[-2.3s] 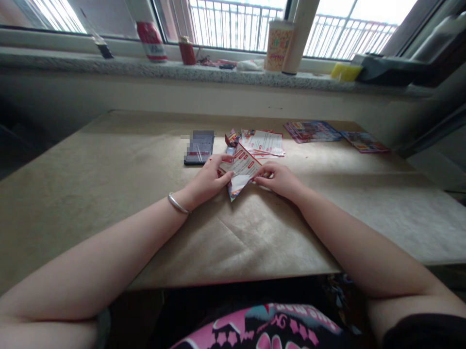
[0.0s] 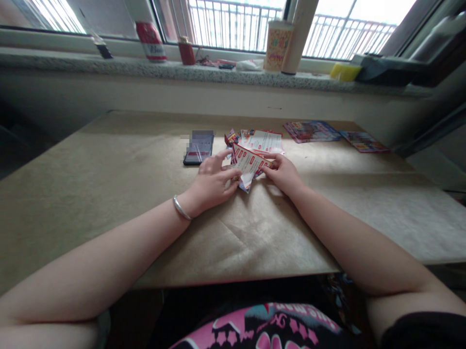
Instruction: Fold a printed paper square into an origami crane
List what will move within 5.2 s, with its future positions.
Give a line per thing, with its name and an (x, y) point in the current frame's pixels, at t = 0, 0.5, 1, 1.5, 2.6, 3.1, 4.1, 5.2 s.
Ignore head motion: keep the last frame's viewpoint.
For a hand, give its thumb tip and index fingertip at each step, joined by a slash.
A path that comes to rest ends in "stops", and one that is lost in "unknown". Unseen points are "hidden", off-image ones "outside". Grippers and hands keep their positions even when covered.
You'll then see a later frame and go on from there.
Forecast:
printed paper square: (248, 167) (245, 168) (245, 174) (246, 178) (242, 181) (242, 181) (241, 172) (240, 174)
left hand: (238, 183)/(241, 176) (235, 177)/(235, 171) (239, 191)/(250, 185) (242, 195)/(243, 186) (245, 195)/(250, 165) (242, 187)/(248, 167) (241, 176)/(238, 169) (242, 178)/(237, 173)
right hand: (259, 168)/(262, 158) (259, 170)/(259, 166) (255, 172)/(253, 169) (256, 169)/(259, 171) (250, 175)/(247, 175) (249, 176)/(248, 180) (249, 179)/(244, 169) (251, 178)/(244, 171)

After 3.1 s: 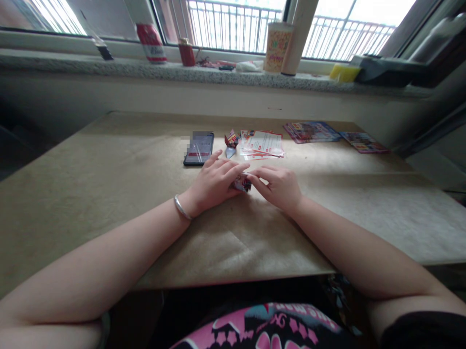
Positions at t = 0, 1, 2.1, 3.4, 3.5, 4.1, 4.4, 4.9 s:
printed paper square: (242, 182) (241, 173) (240, 174) (240, 177) (240, 176) (239, 174) (240, 174) (243, 171)
left hand: (242, 188)/(248, 168) (241, 177)/(238, 170) (242, 179)/(237, 174) (242, 181)/(243, 176) (241, 181)/(243, 176) (241, 176)/(241, 174) (240, 176)/(239, 174) (237, 173)/(237, 173)
right hand: (249, 177)/(248, 181) (249, 180)/(244, 170) (251, 178)/(244, 172) (248, 181)/(246, 177) (248, 181)/(245, 176) (246, 181)/(246, 178) (247, 178)/(248, 177) (250, 173)/(250, 176)

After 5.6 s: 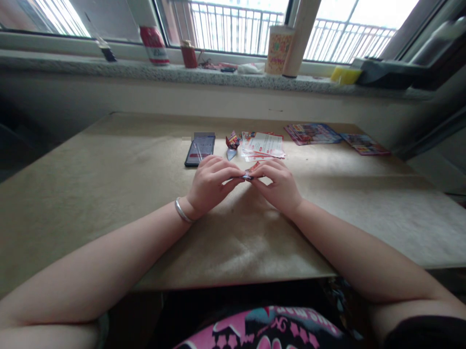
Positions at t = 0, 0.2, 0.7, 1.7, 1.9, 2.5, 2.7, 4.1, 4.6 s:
left hand: (245, 180)/(243, 177) (244, 179)/(242, 179) (245, 178)/(240, 177) (243, 177)/(241, 178) (243, 176)/(241, 178) (239, 179)/(244, 183) (240, 179)/(241, 182) (250, 188)/(247, 186) (250, 191)/(246, 179)
right hand: (250, 178)/(250, 180) (249, 178)/(250, 182) (250, 177)/(252, 179) (249, 178)/(249, 174) (253, 178)/(248, 167) (253, 181)/(252, 155) (253, 181)/(254, 148) (247, 185)/(237, 165) (253, 181)/(240, 175)

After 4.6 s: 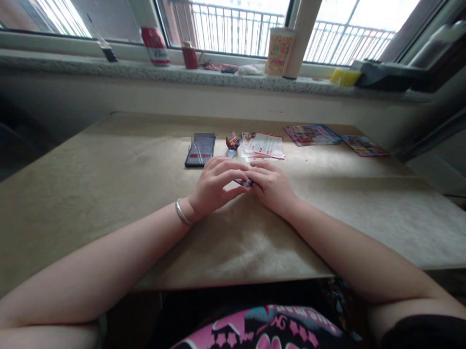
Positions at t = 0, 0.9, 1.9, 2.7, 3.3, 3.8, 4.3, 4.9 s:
printed paper square: (245, 181) (243, 180) (243, 179) (244, 180) (245, 181) (246, 182) (243, 177) (255, 156)
left hand: (251, 192)/(247, 180) (244, 180)/(243, 180) (245, 181)/(243, 179) (245, 179)/(241, 181) (243, 181)/(241, 182) (237, 179)/(237, 181) (241, 179)/(240, 175) (239, 176)/(231, 156)
right hand: (253, 181)/(240, 175) (246, 184)/(243, 180) (247, 182)/(241, 178) (246, 183)/(238, 179) (250, 183)/(249, 185) (255, 181)/(254, 185) (254, 178)/(250, 179) (269, 160)/(272, 162)

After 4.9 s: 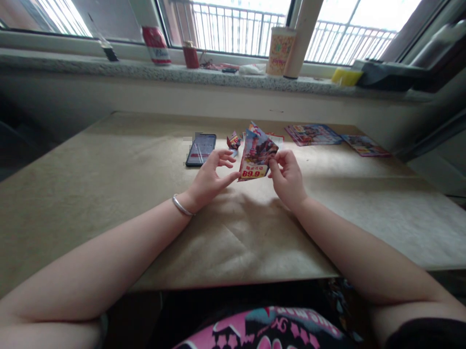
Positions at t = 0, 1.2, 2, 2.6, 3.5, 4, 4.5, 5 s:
printed paper square: (256, 155) (249, 159) (249, 162) (245, 166) (248, 160) (247, 157) (247, 157) (244, 152)
left hand: (240, 175)/(232, 155) (235, 172)/(236, 166) (236, 168)/(237, 169) (233, 173)/(235, 174) (235, 170)/(232, 157) (236, 173)/(239, 160) (239, 170)/(242, 159) (223, 153)/(232, 153)
right hand: (270, 160)/(273, 162) (262, 163)/(264, 161) (258, 171)/(257, 168) (258, 170)/(261, 171) (260, 169)/(270, 147) (255, 171)/(274, 137) (259, 166)/(269, 161) (258, 167)/(259, 171)

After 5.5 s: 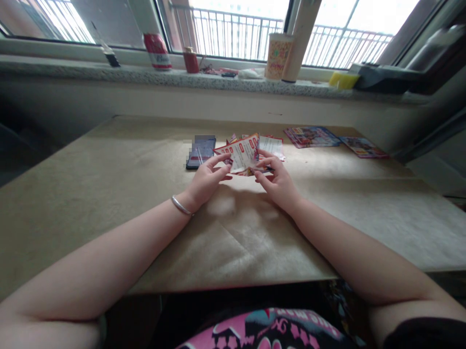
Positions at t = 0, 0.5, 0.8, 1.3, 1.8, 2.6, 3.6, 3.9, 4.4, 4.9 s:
printed paper square: (242, 156) (242, 154) (244, 158) (248, 160) (249, 166) (247, 170) (245, 170) (244, 169) stops
left hand: (233, 165)/(232, 155) (232, 163)/(229, 154) (236, 169)/(231, 158) (241, 174)/(238, 161) (240, 175)/(243, 162) (244, 180)/(248, 163) (244, 186)/(243, 171) (240, 183)/(242, 173) (241, 178)/(236, 152) (234, 169)/(240, 168)
right hand: (255, 174)/(258, 169) (254, 173)/(261, 165) (258, 169)/(264, 161) (258, 170)/(268, 164) (255, 173)/(263, 164) (255, 171)/(261, 165) (250, 176)/(255, 166) (251, 175)/(251, 166) (255, 172)/(262, 164) (256, 174)/(255, 169)

